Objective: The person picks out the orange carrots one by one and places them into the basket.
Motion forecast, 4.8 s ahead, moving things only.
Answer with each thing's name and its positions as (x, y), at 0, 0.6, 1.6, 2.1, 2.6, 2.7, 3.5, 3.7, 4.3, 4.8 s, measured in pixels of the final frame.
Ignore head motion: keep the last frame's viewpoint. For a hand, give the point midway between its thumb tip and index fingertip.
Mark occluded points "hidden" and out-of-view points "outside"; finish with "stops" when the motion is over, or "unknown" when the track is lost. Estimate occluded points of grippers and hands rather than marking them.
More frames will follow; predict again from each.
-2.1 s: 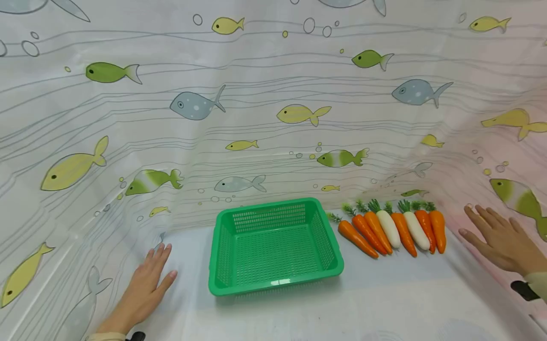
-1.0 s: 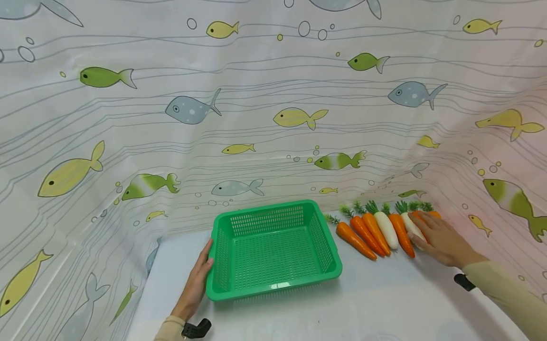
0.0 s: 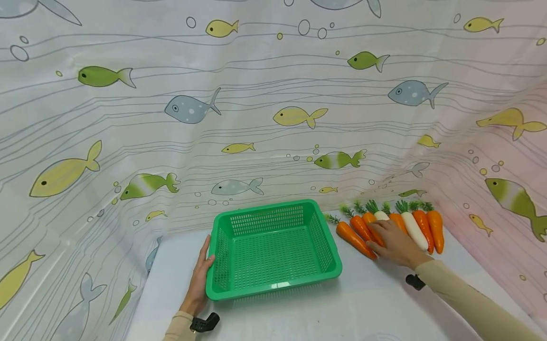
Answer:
green plastic basket: (273, 250) (273, 250) (273, 250) (273, 250) (277, 248) (279, 248) (286, 246) stops
orange carrot: (354, 239) (354, 239) (354, 239) (348, 236) (350, 232) (350, 231) (348, 222) (345, 221) (345, 214) (335, 211)
left hand: (206, 245) (205, 245) (205, 245) (205, 245) (209, 244) (211, 244) (217, 244) (218, 244) unknown
right hand: (364, 235) (348, 241) (335, 230) (335, 229) (340, 221) (341, 220) (343, 209) (342, 208) (342, 201) (334, 199)

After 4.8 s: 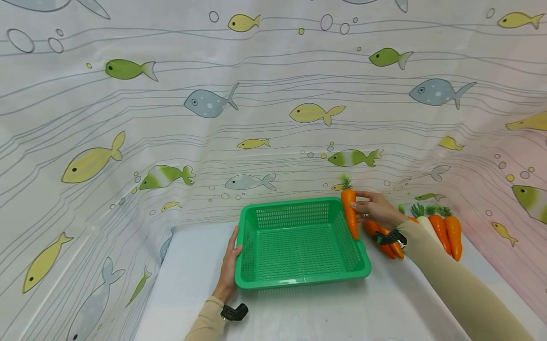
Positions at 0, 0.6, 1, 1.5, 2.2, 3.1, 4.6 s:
orange carrot: (350, 211) (334, 214) (323, 216) (311, 223) (296, 232) (281, 238) (271, 249)
right hand: (348, 199) (330, 201) (319, 205) (307, 211) (292, 219) (277, 226) (266, 237)

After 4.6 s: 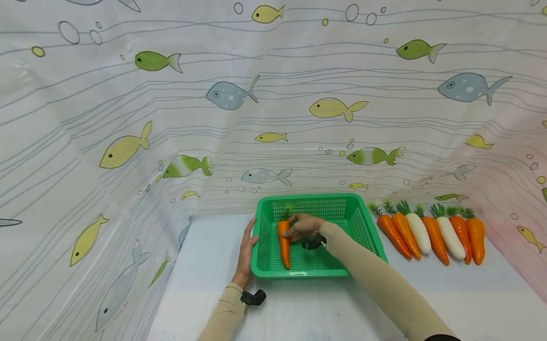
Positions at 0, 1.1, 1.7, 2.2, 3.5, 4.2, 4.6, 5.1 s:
right hand: (280, 231) (272, 240) (272, 242) (271, 241) (294, 223) (332, 202) (362, 201) (381, 209)

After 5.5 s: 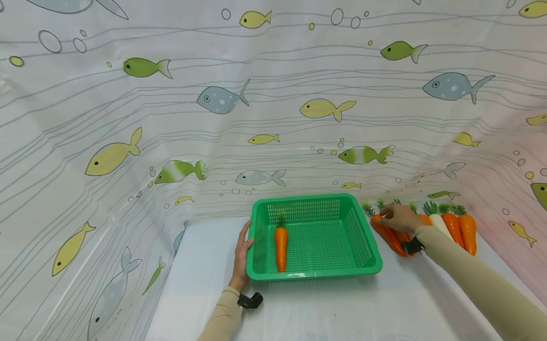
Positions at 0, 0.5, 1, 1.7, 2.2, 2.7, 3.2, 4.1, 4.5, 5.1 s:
orange carrot: (387, 234) (386, 235) (385, 235) (383, 231) (382, 228) (381, 226) (383, 224) (382, 212) (372, 209) (353, 211)
right hand: (377, 219) (372, 222) (370, 224) (374, 218) (374, 214) (376, 211) (378, 210) (379, 196) (371, 194) (350, 196)

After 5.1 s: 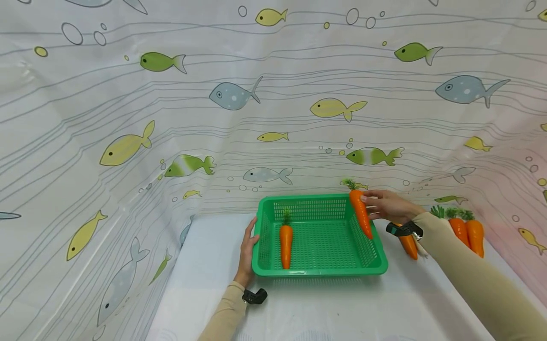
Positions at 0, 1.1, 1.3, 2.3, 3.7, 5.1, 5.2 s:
orange carrot: (361, 211) (327, 221) (323, 224) (306, 238) (297, 245) (292, 246) (292, 246)
right hand: (357, 197) (324, 207) (319, 210) (303, 223) (293, 234) (287, 234) (288, 234)

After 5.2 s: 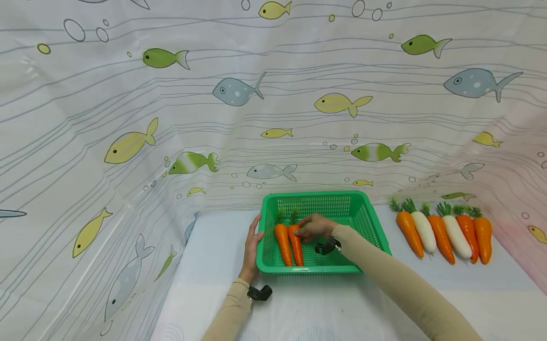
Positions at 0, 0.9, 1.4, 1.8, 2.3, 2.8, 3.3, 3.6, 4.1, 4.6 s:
right hand: (292, 232) (310, 226) (348, 210) (369, 205) (398, 213) (401, 220) (401, 219) (401, 219) stops

